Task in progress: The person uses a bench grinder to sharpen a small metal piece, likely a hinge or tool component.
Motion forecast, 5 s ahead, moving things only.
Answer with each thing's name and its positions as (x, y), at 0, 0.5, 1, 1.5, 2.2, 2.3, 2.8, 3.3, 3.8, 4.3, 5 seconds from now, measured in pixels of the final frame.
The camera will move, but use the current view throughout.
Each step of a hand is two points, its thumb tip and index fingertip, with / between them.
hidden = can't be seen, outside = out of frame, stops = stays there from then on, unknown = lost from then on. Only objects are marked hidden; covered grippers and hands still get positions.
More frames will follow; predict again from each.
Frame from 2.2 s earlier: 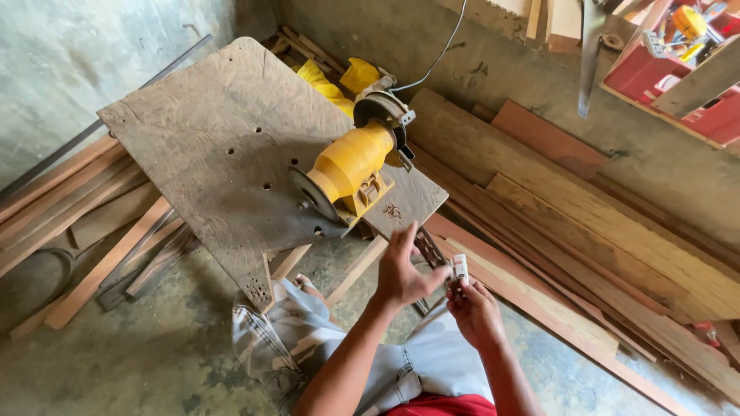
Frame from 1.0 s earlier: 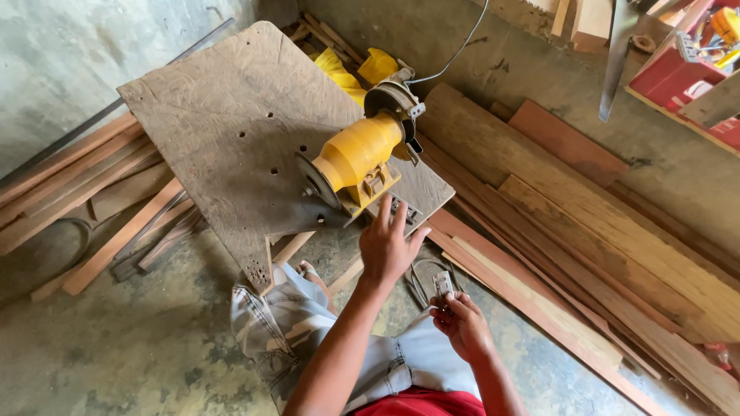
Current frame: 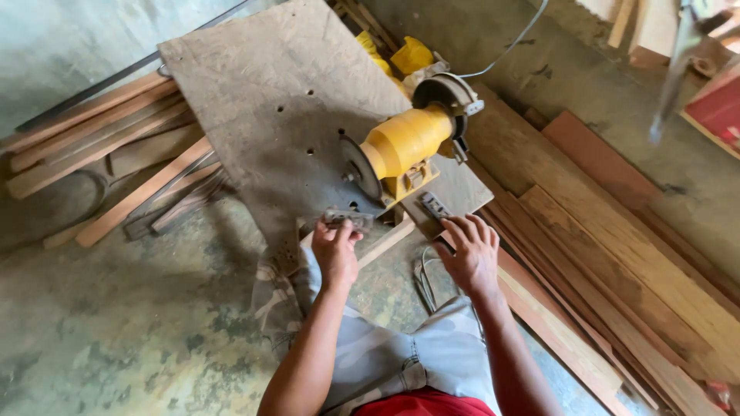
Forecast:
small metal hinge: (349, 220) (365, 225) (369, 232) (370, 238) (403, 249) (405, 250) (406, 249) (400, 244) (388, 228) (390, 229) (385, 225)
small metal hinge: (435, 207) (459, 219) (452, 234) (421, 253) (436, 264) (437, 264) (439, 252) (432, 251) (419, 238) (426, 236) (422, 232)
left hand: (346, 223)/(335, 211) (359, 227)/(353, 222) (364, 232)/(364, 230) (365, 234)/(357, 214) (394, 247)/(393, 225) (396, 247)/(396, 226) (416, 277)/(394, 223) (413, 266)/(387, 220) (400, 247)/(365, 210) (398, 244)/(366, 207) (397, 240)/(366, 204)
right hand: (434, 246)/(443, 219) (468, 227)/(474, 218) (455, 242)/(455, 228) (428, 250)/(421, 243) (427, 265)/(430, 248) (428, 266)/(431, 248) (424, 258)/(436, 237) (416, 259)/(423, 237) (404, 246)/(413, 224) (410, 242)/(419, 222) (405, 237)/(415, 218)

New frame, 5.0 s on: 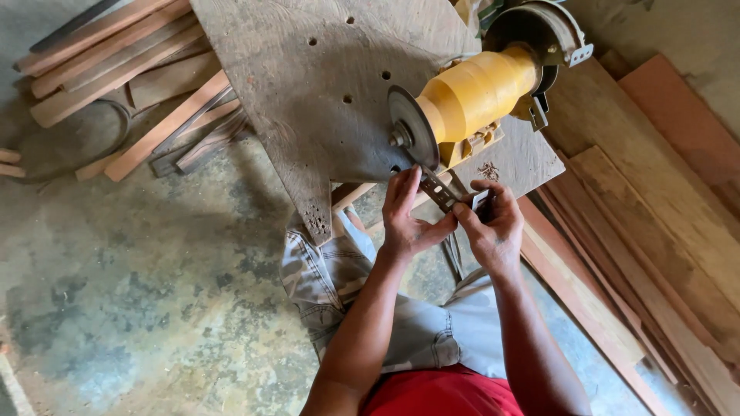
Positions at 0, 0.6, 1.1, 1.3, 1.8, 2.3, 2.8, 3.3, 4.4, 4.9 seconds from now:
small metal hinge: (437, 191) (431, 181) (420, 172) (419, 171) (418, 171) (416, 168) (422, 176) (438, 186) (448, 199) (441, 192)
small metal hinge: (481, 202) (479, 198) (479, 201) (479, 204) (483, 225) (481, 226) (484, 220) (485, 214) (492, 225) (487, 221)
left hand: (450, 209)/(419, 165) (448, 197)/(413, 158) (440, 189)/(403, 151) (439, 190)/(400, 151) (437, 188)/(396, 151) (434, 186)/(393, 151) (442, 192)/(402, 152) (455, 202)/(416, 161) (464, 216)/(429, 173) (458, 208)/(423, 167)
right hand: (459, 206)/(474, 184) (455, 204)/(470, 179) (457, 207)/(472, 185) (463, 207)/(473, 185) (483, 214)/(473, 194) (479, 219)/(471, 197) (472, 221)/(472, 196) (471, 219)/(474, 191) (475, 220)/(474, 213) (468, 217)/(468, 209)

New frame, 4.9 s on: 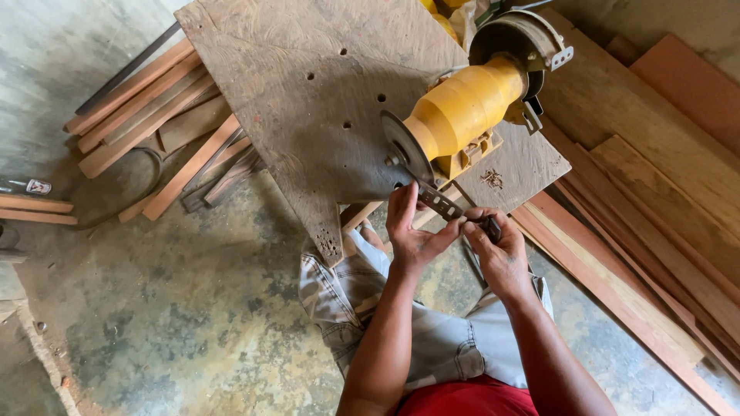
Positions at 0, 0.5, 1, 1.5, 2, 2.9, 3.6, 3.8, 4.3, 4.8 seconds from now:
small metal hinge: (439, 202) (426, 195) (414, 188) (409, 188) (414, 189) (440, 206) (444, 213) (443, 212) stops
small metal hinge: (489, 228) (473, 214) (462, 206) (456, 204) (462, 208) (483, 232) (486, 240) (484, 241) (483, 241) (479, 234)
left hand: (458, 217)/(417, 181) (444, 209)/(401, 175) (434, 204)/(387, 173) (430, 202)/(381, 175) (434, 204)/(388, 174) (456, 221)/(416, 184) (461, 229)/(421, 187) (461, 229)/(422, 184) (461, 230)/(422, 184) (455, 223)/(418, 181)
right hand: (469, 225)/(469, 217) (455, 208)/(454, 209) (442, 200)/(444, 203) (436, 198)/(438, 199) (442, 202)/(443, 202) (466, 226)/(461, 217) (469, 234)/(465, 224) (468, 235)/(463, 224) (466, 235)/(461, 224) (462, 229)/(458, 220)

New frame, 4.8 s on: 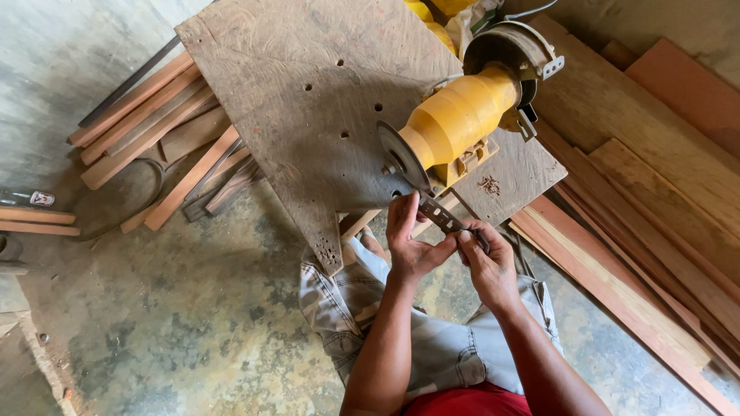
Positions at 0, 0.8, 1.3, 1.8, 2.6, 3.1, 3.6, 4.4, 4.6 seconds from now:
small metal hinge: (439, 215) (419, 200) (407, 194) (403, 193) (424, 203) (443, 211) (445, 214) (426, 203) (422, 200)
small metal hinge: (480, 240) (462, 219) (451, 211) (448, 210) (467, 223) (487, 236) (489, 240) (470, 224) (466, 220)
left hand: (455, 230)/(418, 189) (437, 213)/(395, 182) (428, 209)/(383, 182) (425, 206)/(376, 181) (443, 215)/(399, 184) (463, 226)/(418, 187) (465, 230)/(419, 189) (445, 217)/(404, 183) (441, 213)/(398, 181)
right hand: (463, 235)/(458, 226) (444, 215)/(439, 206) (434, 210)/(433, 197) (429, 206)/(431, 198) (449, 220)/(445, 212) (468, 230)/(463, 220) (470, 235)/(467, 226) (454, 220)/(450, 212) (449, 216)/(445, 207)

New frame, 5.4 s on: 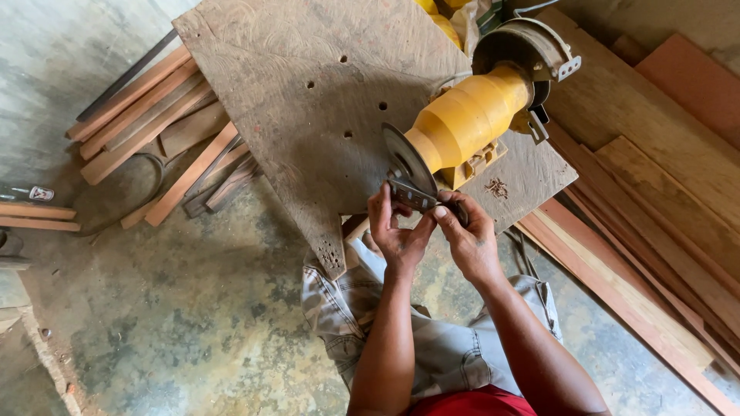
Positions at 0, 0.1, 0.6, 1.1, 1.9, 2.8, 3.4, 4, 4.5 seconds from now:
small metal hinge: (412, 195) (411, 195) (407, 194) (412, 196) (435, 212) (444, 221) stops
small metal hinge: (458, 213) (457, 213) (455, 211) (458, 215) (479, 238) (484, 251) (479, 251) stops
left hand: (434, 210)/(385, 183) (433, 209)/(383, 183) (430, 208)/(381, 184) (433, 210)/(383, 185) (452, 226)/(412, 189) (453, 240)/(428, 193) (449, 241)/(419, 195) stops
right hand: (439, 210)/(440, 198) (438, 209)/(440, 197) (434, 208)/(436, 198) (437, 211)/(439, 200) (460, 231)/(456, 222) (464, 245)/(461, 236) (458, 245)/(455, 237) stops

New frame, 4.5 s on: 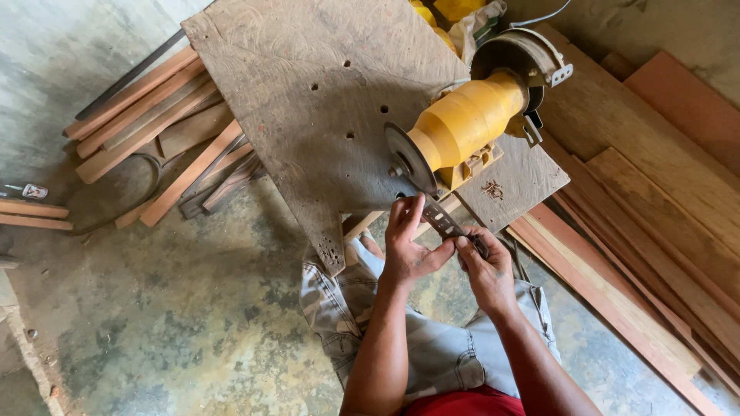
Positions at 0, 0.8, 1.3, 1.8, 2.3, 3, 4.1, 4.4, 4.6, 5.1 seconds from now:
small metal hinge: (441, 220) (421, 202) (412, 207) (430, 201) (451, 214) (448, 215) (416, 193) (411, 192) (411, 193) (454, 240)
small metal hinge: (479, 246) (465, 225) (460, 222) (478, 225) (497, 241) (493, 241) (461, 210) (458, 206) (460, 206) (492, 266)
left hand: (449, 239)/(424, 193) (438, 220)/(403, 182) (432, 216)/(384, 193) (451, 215)/(404, 186) (471, 230)/(423, 192) (469, 232)/(425, 189) (437, 206)/(389, 179) (434, 204)/(385, 180) (436, 206)/(387, 180) (424, 261)/(470, 228)
right hand: (461, 240)/(457, 233) (448, 221)/(445, 213) (439, 219)/(440, 213) (457, 220)/(456, 214) (476, 235)/(472, 224) (473, 235)/(472, 225) (441, 208)/(446, 196) (437, 204)/(445, 199) (439, 204)/(448, 200) (472, 270)/(469, 257)

